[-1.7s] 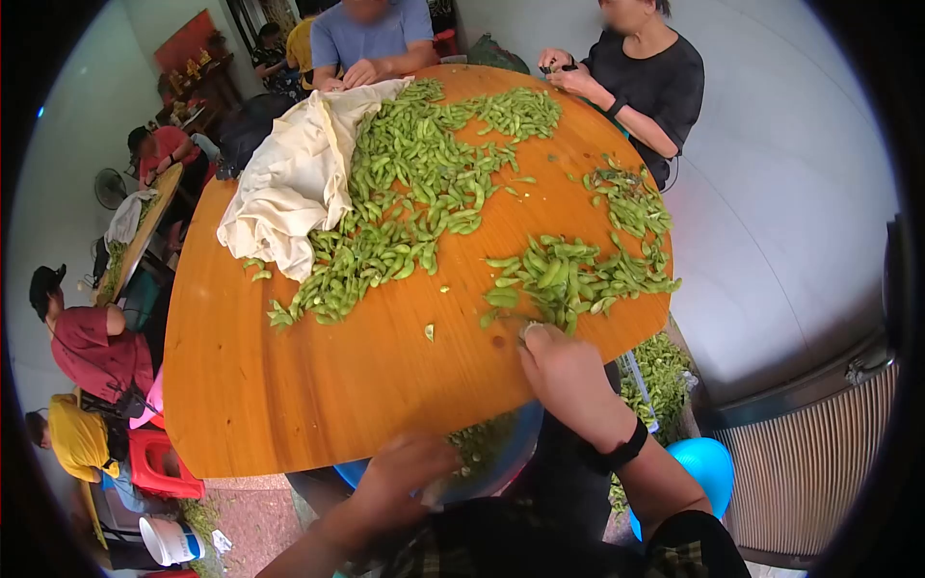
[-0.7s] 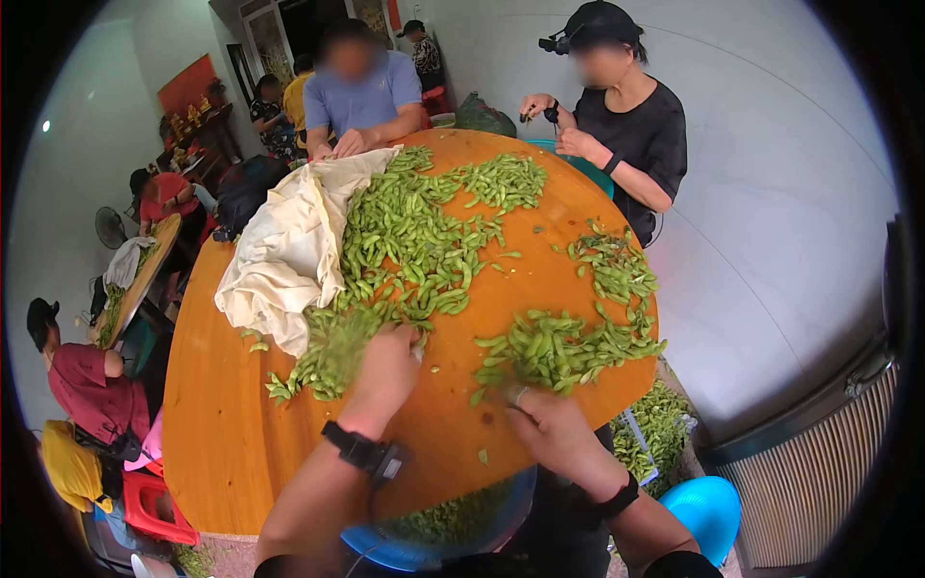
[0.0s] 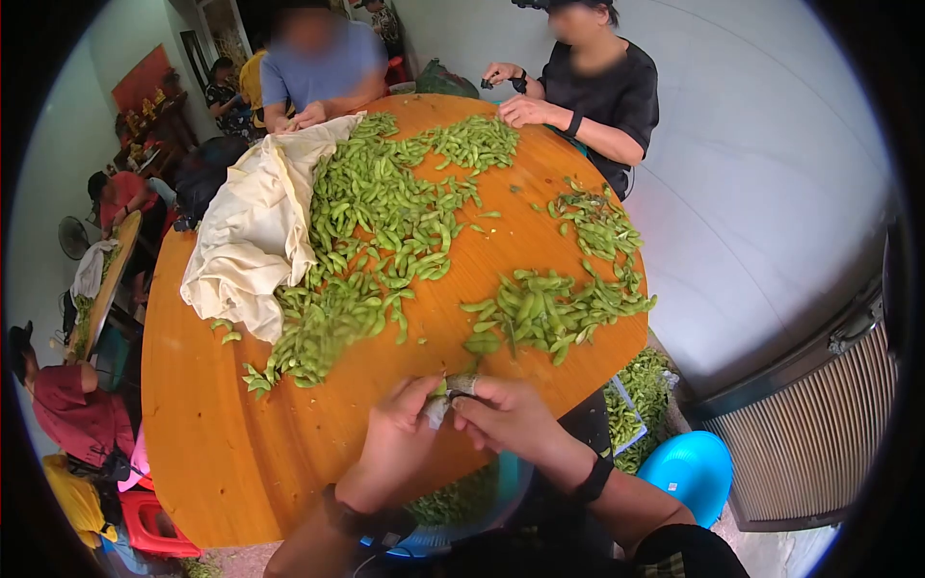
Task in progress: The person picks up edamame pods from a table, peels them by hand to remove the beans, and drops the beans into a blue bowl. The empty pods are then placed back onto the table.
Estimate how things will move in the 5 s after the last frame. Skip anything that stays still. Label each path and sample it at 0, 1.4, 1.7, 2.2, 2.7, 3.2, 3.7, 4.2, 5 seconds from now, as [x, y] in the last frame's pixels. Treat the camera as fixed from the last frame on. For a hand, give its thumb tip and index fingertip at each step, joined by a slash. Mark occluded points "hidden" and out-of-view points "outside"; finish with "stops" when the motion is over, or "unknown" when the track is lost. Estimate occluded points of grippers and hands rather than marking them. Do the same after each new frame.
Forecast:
small dark peeling blade: [464, 396] [453, 397] [456, 401] [533, 353] [474, 376] [464, 392] [461, 392] [473, 382] [445, 391]
few green edamame pods: hidden hidden hidden hidden [444, 365] [448, 384] [437, 383] [405, 378] [421, 388]
left hand: [436, 403]/[445, 377] [415, 401]/[430, 384] [422, 406]/[435, 395] [387, 372]/[388, 363] [437, 387]/[443, 357] [432, 401]/[448, 372] [422, 390]/[437, 375] [406, 381]/[410, 359] [418, 406]/[424, 362]
right hand: [458, 406]/[453, 415] [447, 406]/[439, 401] [447, 409]/[435, 400] [530, 363]/[526, 363] [474, 383]/[464, 390] [459, 399]/[456, 412] [455, 393]/[446, 398] [465, 391]/[454, 383] [438, 400]/[438, 403]

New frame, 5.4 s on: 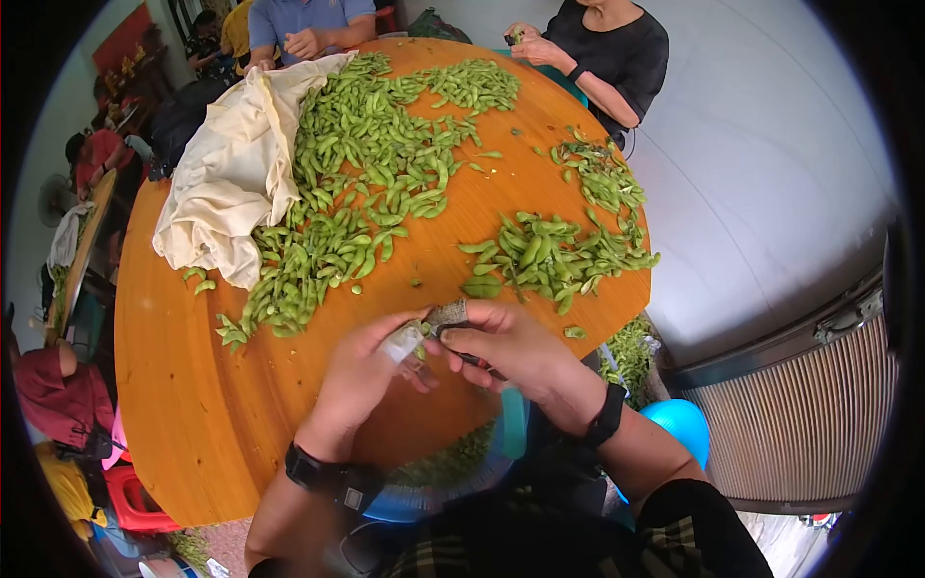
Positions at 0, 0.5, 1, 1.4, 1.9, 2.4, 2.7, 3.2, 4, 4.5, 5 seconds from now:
small dark peeling blade: [454, 331] [449, 327] [459, 328] [470, 344] [485, 358] [566, 295] [516, 314] [459, 337] [467, 328] [457, 336] [454, 338]
few green edamame pods: [425, 328] [420, 325] [421, 323] [439, 345] [447, 361] hidden hidden hidden hidden hidden hidden
few green edamame pods: hidden hidden hidden hidden hidden hidden hidden [435, 331] [430, 319] [417, 325] [423, 332]
left hand: [417, 343]/[432, 310] [407, 338]/[418, 325] [411, 341]/[419, 334] [426, 363]/[429, 350] [432, 386]/[431, 363] [350, 253]/[357, 236] [376, 288]/[385, 260] [421, 346]/[434, 323] [418, 332]/[425, 306] [416, 345]/[421, 304] [418, 354]/[428, 308]
right hand: [446, 337]/[431, 337] [444, 333]/[434, 338] [452, 330]/[439, 333] [466, 355]/[453, 352] [478, 371]/[462, 361] [559, 298]/[555, 287] [508, 321]/[492, 306] [453, 347]/[456, 367] [461, 323]/[449, 331] [452, 341]/[446, 339] [445, 345]/[441, 344]

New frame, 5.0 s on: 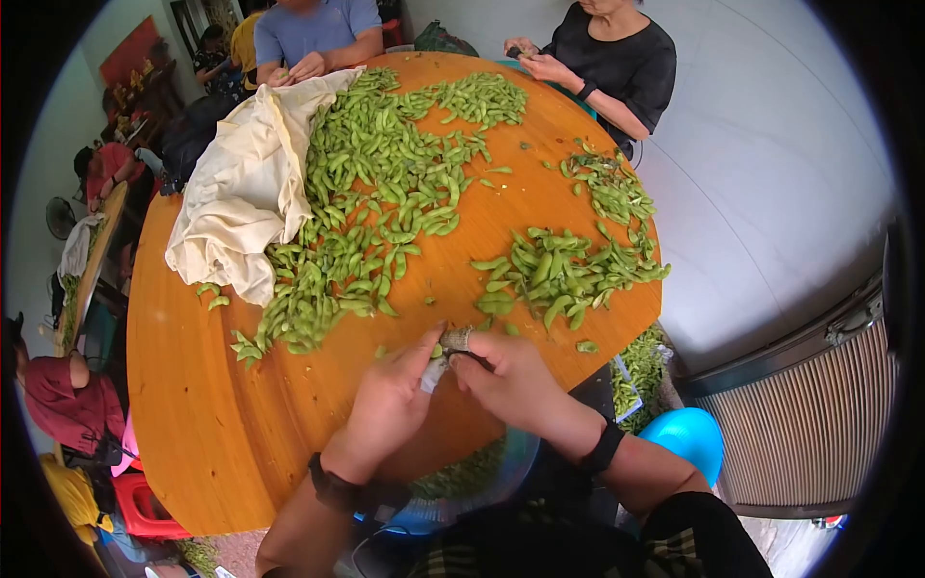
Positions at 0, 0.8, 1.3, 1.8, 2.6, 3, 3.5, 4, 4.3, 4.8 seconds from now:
small dark peeling blade: [467, 355] [471, 364] [472, 371] [472, 395] [495, 414] [503, 378] [496, 385] [566, 305] [525, 330] [467, 356]
few green edamame pods: [437, 350] [440, 355] [449, 361] [433, 382] [458, 415] [471, 384] [462, 389] hidden hidden hidden
left hand: [432, 371]/[442, 326] [433, 367]/[447, 337] [444, 376]/[452, 340] [432, 395]/[445, 368] [462, 421]/[466, 394] [470, 412]/[479, 401] [462, 408]/[462, 399] [344, 332]/[349, 303] [381, 327]/[377, 306] [437, 364]/[442, 334]
right hand: [458, 362]/[454, 361] [462, 368]/[451, 358] [463, 376]/[450, 375] [464, 395]/[453, 408] [484, 427]/[472, 430] [498, 388]/[480, 382] [490, 393]/[476, 390] [561, 314]/[551, 306] [521, 340]/[503, 332] [459, 365]/[462, 385]

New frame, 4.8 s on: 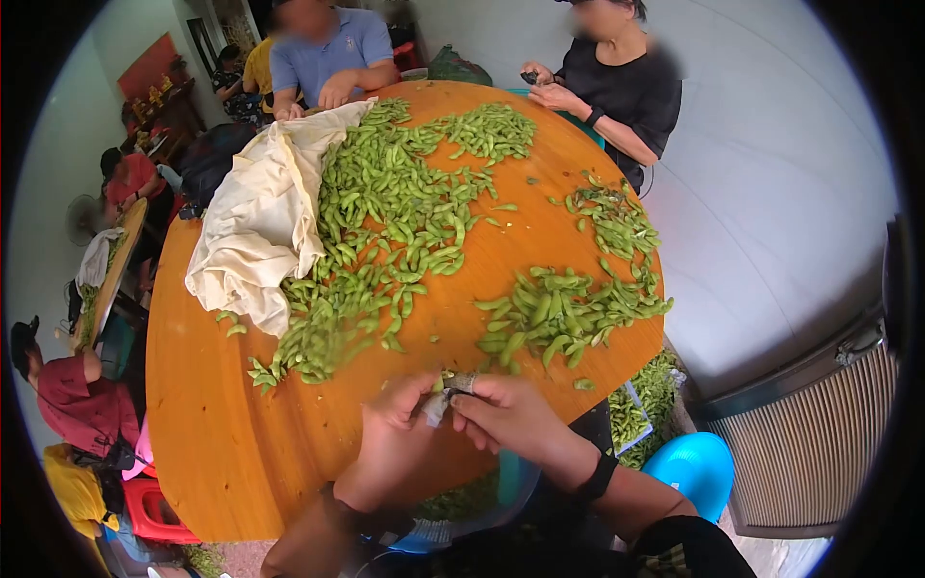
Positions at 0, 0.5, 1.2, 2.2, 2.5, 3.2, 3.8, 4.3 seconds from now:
left hand: [437, 400]/[442, 373] [440, 409]/[452, 375] [434, 408]/[446, 385] [418, 407]/[431, 383] [421, 401]/[433, 374] [420, 399]/[428, 367] [420, 400]/[430, 365] [432, 407]/[442, 384]
right hand: [456, 403]/[459, 421] [459, 398]/[451, 404] [453, 399]/[449, 407] [443, 415]/[440, 409] [447, 410]/[445, 407] [459, 404]/[456, 414] [467, 407]/[454, 404] [455, 413]/[449, 427]

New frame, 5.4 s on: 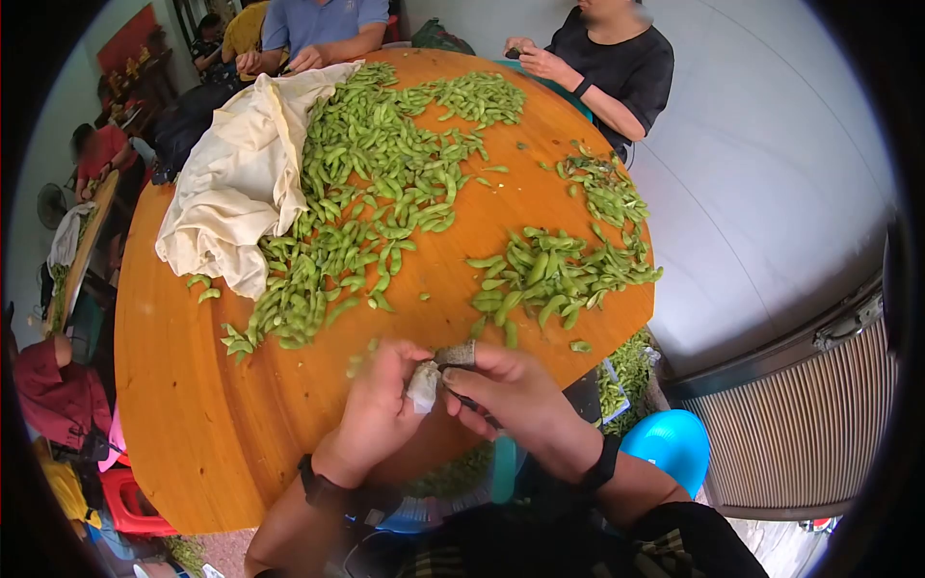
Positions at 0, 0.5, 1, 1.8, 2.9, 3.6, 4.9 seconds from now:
small dark peeling blade: [455, 371] [457, 367] [455, 370] [473, 304] [467, 368] [503, 383] [466, 368]
handful of green edamame pods: [435, 366] [432, 364] [426, 367] [433, 345] [445, 359] [458, 367] [446, 352]
left hand: [426, 385]/[419, 356] [436, 381]/[427, 351] [424, 373]/[426, 343] [429, 365]/[441, 339] [440, 380]/[451, 343] [436, 375]/[447, 361] [436, 378]/[448, 340]
right hand: [451, 372]/[440, 383] [451, 374]/[444, 385] [448, 377]/[441, 379] [475, 311]/[461, 315] [463, 365]/[454, 373] [484, 359]/[467, 363] [458, 374]/[446, 369]

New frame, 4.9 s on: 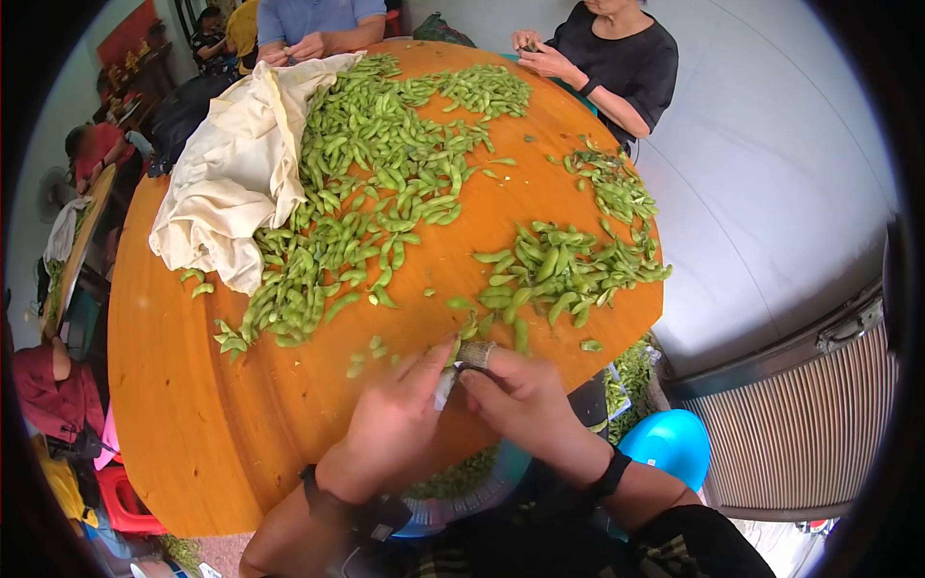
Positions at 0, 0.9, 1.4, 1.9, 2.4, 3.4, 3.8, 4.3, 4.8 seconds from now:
handful of green edamame pods: [452, 353] [456, 353] [455, 355] [454, 357] [449, 342] [440, 350] [443, 354] [443, 356] [429, 363]
left hand: [441, 379]/[455, 340] [433, 385]/[451, 342] [436, 380]/[457, 338] [435, 380]/[453, 343] [435, 376]/[450, 337] [425, 373]/[442, 329] [429, 369]/[443, 337] [440, 382]/[441, 343] [420, 375]/[423, 349]
right hand: [465, 376]/[453, 371] [463, 378]/[457, 383] [469, 384]/[472, 405] [467, 378]/[462, 385] [468, 374]/[445, 370] [461, 376]/[472, 397] [462, 366]/[449, 369] [464, 370]/[451, 374] [448, 390]/[457, 399]

